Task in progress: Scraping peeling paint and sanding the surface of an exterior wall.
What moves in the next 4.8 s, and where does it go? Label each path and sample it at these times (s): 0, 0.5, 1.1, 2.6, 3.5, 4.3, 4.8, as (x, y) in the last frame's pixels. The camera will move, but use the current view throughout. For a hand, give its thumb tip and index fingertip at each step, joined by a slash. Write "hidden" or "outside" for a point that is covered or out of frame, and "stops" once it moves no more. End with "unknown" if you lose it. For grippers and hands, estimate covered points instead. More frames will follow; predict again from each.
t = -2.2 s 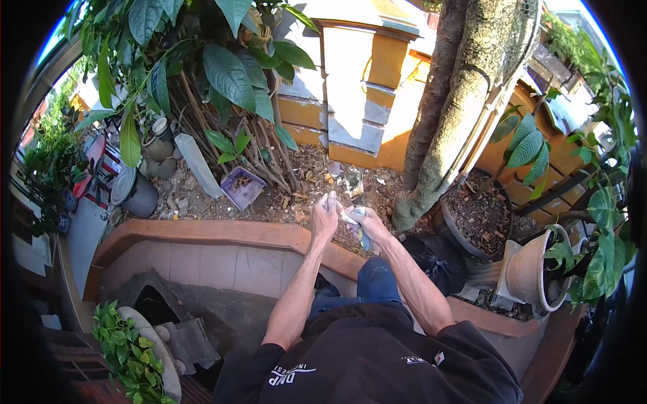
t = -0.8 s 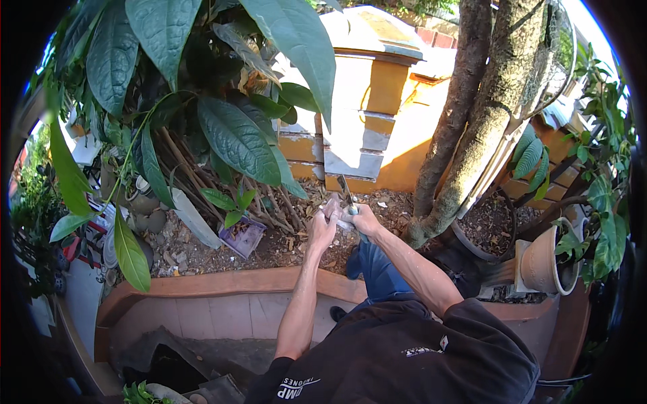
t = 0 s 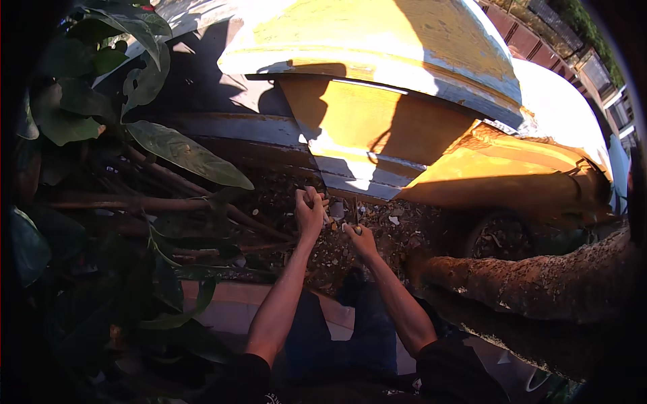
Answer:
metal paint scraper with grey-yellow handle: (356, 217) (360, 195) (357, 178) (375, 153) stops
folded piece of sandpaper: (310, 200) (316, 172) (322, 154) (310, 128) (311, 122) (317, 142) (322, 149)
left hand: (317, 191)/(315, 195) (316, 172)/(315, 170) (326, 150)/(321, 147) (320, 136)/(319, 137) (317, 128)/(315, 129) (322, 138)/(291, 132) (326, 146)/(319, 140)
right hand: (344, 224)/(345, 230) (349, 201)/(349, 207) (357, 185)/(359, 179) (383, 153)/(384, 152) (389, 157)/(385, 153) (383, 151)/(385, 151) (381, 152)/(382, 153)

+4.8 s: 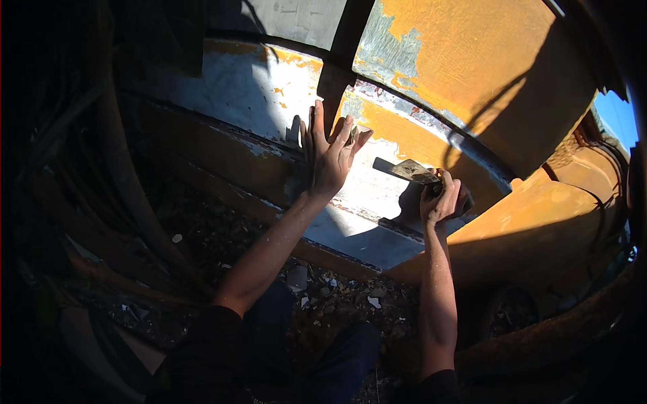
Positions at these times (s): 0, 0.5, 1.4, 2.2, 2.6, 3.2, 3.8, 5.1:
folded piece of sandpaper: (351, 135) (369, 102) (337, 121) (291, 151) (321, 108) (337, 103) (325, 77) (340, 202)
left hand: (358, 134)/(357, 112) (375, 107)/(379, 80) (333, 120)/(335, 97) (287, 154)/(283, 131) (358, 128)/(324, 117) (353, 112)/(333, 103) (369, 121)/(341, 48) (317, 170)/(272, 153)
right hand: (435, 173)/(443, 169) (437, 171)/(451, 165) (435, 172)/(452, 159) (437, 169)/(453, 156) (438, 174)/(454, 158) (438, 171)/(453, 157) (431, 170)/(447, 155) (439, 181)/(452, 157)

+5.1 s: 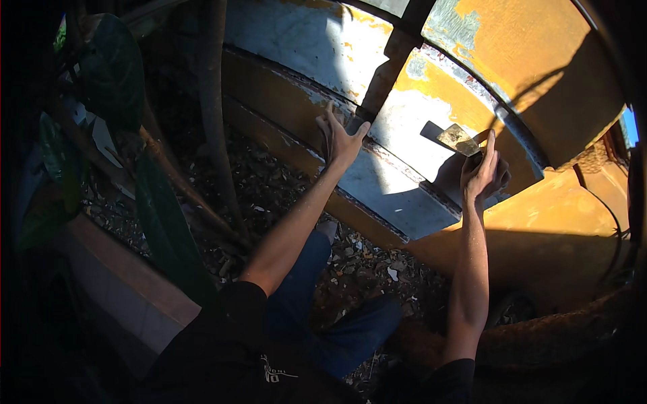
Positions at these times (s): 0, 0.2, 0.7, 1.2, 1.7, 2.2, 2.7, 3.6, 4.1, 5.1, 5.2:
metal paint scraper with grey-yellow handle: (463, 142) (459, 153) (384, 161) (356, 159) (352, 159) (311, 120) (328, 111) (323, 116) (313, 102) (311, 103) (318, 109)
folded piece of sandpaper: (385, 153) (384, 167) (374, 169) (363, 171) (362, 174) (338, 149) stops
left hand: (367, 122)/(328, 100) (404, 175)/(390, 158) (375, 153)/(388, 153) (346, 144)/(368, 156) (348, 140)/(363, 151) (312, 123)/(306, 120) (329, 118)/(324, 110) (327, 119)/(326, 118) (319, 102)/(315, 102) (320, 105)/(317, 104) (323, 111)/(318, 110)
right hand: (477, 152)/(491, 130) (459, 164)/(482, 134) (375, 182)/(406, 143) (354, 175)/(364, 156) (356, 173)/(360, 163) (340, 156)/(341, 144) (346, 154)/(349, 142) (345, 155)/(348, 142) (349, 153)/(349, 145) (349, 146)/(350, 140) (347, 147)/(348, 141)

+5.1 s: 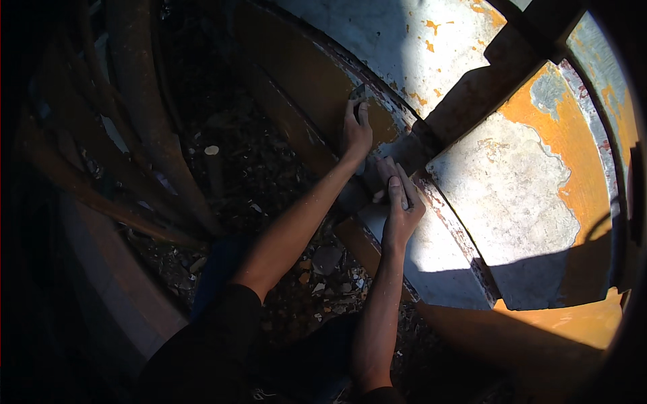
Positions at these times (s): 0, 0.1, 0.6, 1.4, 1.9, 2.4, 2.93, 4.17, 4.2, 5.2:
metal paint scraper with grey-yellow handle: (358, 100) (365, 110) (368, 109) (373, 123) (371, 130) (364, 137) (360, 124) (361, 105) (365, 111) (377, 141)
folded piece of sandpaper: (390, 175) (385, 177) (384, 178) (380, 184) (381, 172) (398, 168) (396, 142) (395, 167) (395, 168) (406, 168)
left hand: (370, 106)/(365, 104) (372, 115)/(365, 112) (373, 112)/(368, 109) (380, 131)/(372, 125) (379, 139)/(373, 130) (374, 146)/(361, 133) (373, 145)/(357, 122) (376, 131)/(372, 121) (373, 125)/(370, 116) (381, 153)/(374, 139)
right hand: (396, 176)/(398, 166) (392, 177)/(395, 168) (396, 180)/(395, 171) (397, 176)/(393, 171) (393, 176)/(394, 167) (402, 180)/(406, 168) (392, 150)/(397, 139) (394, 178)/(401, 166) (394, 180)/(401, 167) (407, 175)/(414, 166)

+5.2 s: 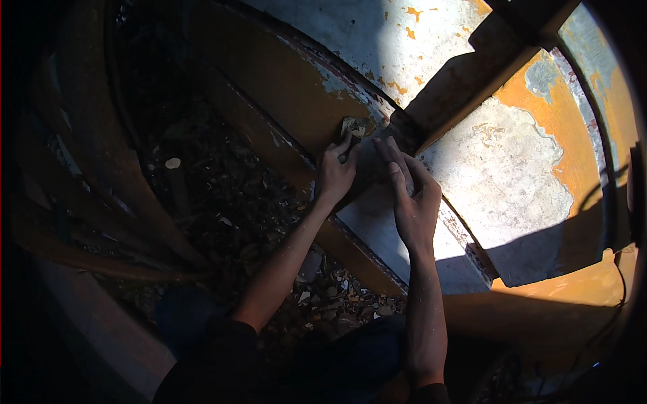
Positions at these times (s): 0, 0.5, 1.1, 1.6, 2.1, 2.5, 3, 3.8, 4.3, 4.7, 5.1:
metal paint scraper with grey-yellow handle: (351, 133) (353, 125) (348, 131) (332, 146) (337, 146) (325, 152) (336, 156) (338, 136) (335, 141) (336, 129) (341, 134)
folded piece of sandpaper: (391, 158) (394, 158) (389, 158) (383, 159) (388, 153) (377, 158) (385, 155) (376, 161) stops
left hand: (356, 146)/(347, 131) (358, 146)/(353, 124) (349, 148)/(349, 124) (335, 163)/(332, 142) (339, 166)/(338, 147) (330, 166)/(325, 148) (340, 170)/(334, 152) (340, 154)/(337, 133) (339, 157)/(332, 140) (341, 146)/(334, 128) (345, 153)/(340, 136)
right hand: (394, 165)/(398, 154) (396, 168)/(398, 158) (387, 167)/(392, 156) (387, 168)/(392, 155) (390, 163)/(395, 150) (380, 166)/(386, 152) (384, 165)/(389, 153) (379, 171)/(385, 155) (377, 170)/(382, 153) (372, 170)/(376, 148) (380, 176)/(383, 156)

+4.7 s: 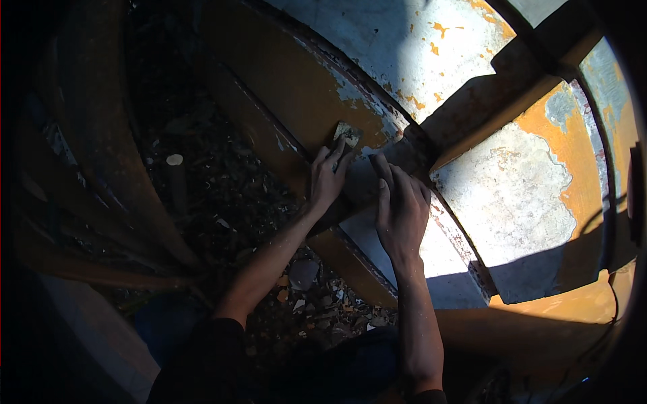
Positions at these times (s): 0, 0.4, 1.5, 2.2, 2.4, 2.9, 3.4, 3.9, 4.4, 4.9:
metal paint scraper with grey-yellow handle: (345, 138) (349, 144) (340, 163) (338, 168) (341, 164) (340, 166) (351, 147) (344, 166) (354, 148) (363, 140)
left hand: (348, 157)/(342, 138) (351, 164)/(348, 146) (341, 182)/(339, 162) (340, 184)/(337, 166) (342, 181)/(340, 163) (344, 181)/(341, 165) (353, 168)/(351, 148) (344, 183)/(343, 164) (354, 168)/(354, 146) (360, 166)/(365, 139)

